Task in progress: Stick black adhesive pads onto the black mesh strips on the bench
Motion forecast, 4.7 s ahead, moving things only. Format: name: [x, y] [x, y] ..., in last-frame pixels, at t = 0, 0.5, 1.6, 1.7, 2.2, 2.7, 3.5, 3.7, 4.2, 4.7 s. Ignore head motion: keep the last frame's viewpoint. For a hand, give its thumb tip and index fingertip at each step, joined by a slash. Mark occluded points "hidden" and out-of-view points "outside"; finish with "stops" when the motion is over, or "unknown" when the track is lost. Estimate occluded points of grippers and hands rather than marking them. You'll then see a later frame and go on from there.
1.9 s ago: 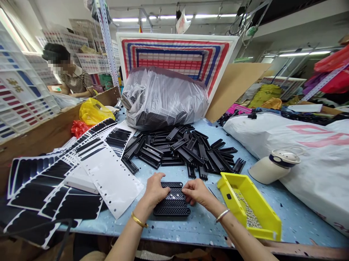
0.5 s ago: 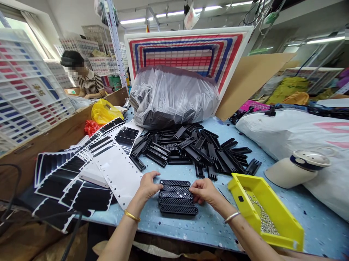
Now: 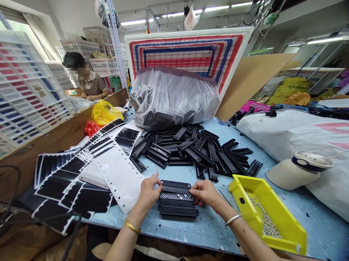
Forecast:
left hand: [160, 188]/[164, 188] [160, 187]/[164, 188] [159, 186]/[161, 185] [160, 186]/[161, 186] [160, 186]/[162, 186] [159, 185]/[160, 187] [164, 194]/[160, 198] [163, 193]/[160, 198] [158, 192]/[160, 199] [159, 195]/[160, 199]
right hand: [188, 191]/[191, 193] [187, 190]/[191, 193] [188, 191]/[192, 194] [188, 191]/[192, 194] [188, 191]/[191, 193] [188, 190]/[191, 194] [186, 195]/[194, 200] stops

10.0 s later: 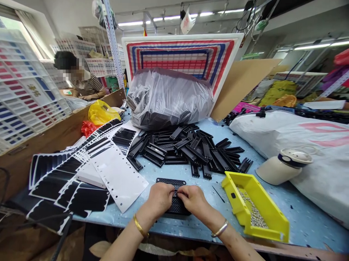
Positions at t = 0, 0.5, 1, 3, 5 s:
left hand: [171, 192]/[173, 197] [159, 202]/[162, 200] [156, 198]/[156, 206] [156, 207]/[156, 208] [164, 204]/[168, 207]
right hand: [180, 195]/[177, 197] [188, 202]/[185, 201] [184, 201]/[189, 206] [241, 202]/[242, 205] [264, 207]/[265, 211]

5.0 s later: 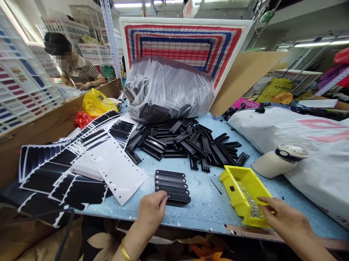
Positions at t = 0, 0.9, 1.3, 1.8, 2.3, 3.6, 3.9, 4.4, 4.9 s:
left hand: [163, 196]/[168, 199] [161, 192]/[156, 197] [162, 193]/[155, 197] [161, 194]/[155, 197] [162, 191]/[155, 196] [162, 191]/[156, 193] [162, 189]/[156, 193] [161, 192]/[156, 194] [155, 198]/[155, 184]
right hand: [260, 198]/[260, 201] [175, 195]/[172, 199] [174, 195]/[171, 199] [187, 197]/[191, 200] [186, 196]/[189, 202] [188, 196]/[190, 202] [187, 196]/[190, 202] [187, 196]/[189, 202] [189, 197]/[187, 192]

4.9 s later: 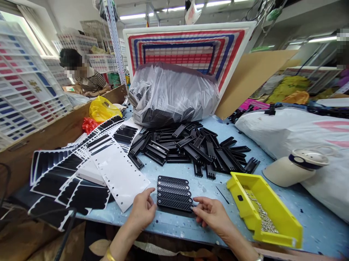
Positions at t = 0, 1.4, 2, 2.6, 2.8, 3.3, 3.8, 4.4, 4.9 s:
white backing sheet with a few black pads: [117, 171] [124, 181] [128, 206] [127, 213] [128, 211] [126, 208] [123, 210] [129, 213] [121, 181]
black adhesive pad: [102, 149] [102, 149] [102, 149] [102, 149] [102, 149] [119, 206] [116, 207] [125, 200] [142, 193]
left hand: [157, 205]/[157, 190] [129, 213]/[133, 203] unknown

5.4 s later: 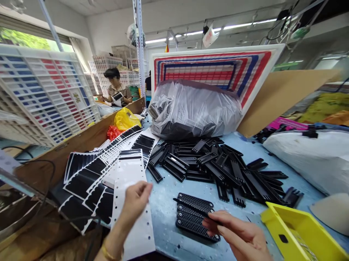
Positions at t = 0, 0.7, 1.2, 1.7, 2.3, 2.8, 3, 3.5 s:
black adhesive pad: [195, 209] [204, 240] [200, 243] [217, 233] [198, 236] [193, 232] stops
black mesh strip: [195, 230] [195, 230] [195, 230] [196, 232] [197, 239] [195, 239] stops
left hand: [149, 181]/[149, 188] [188, 222]/[184, 233] [189, 234]/[185, 247] [176, 230]/[177, 223] [179, 239]/[182, 225] [181, 238]/[185, 231] stops
right hand: [217, 226]/[209, 219] [217, 242]/[209, 237] [220, 260]/[207, 252] [225, 240]/[219, 239] [221, 244]/[210, 240] [214, 241]/[206, 241] [213, 241]/[206, 241] [211, 240]/[204, 241]

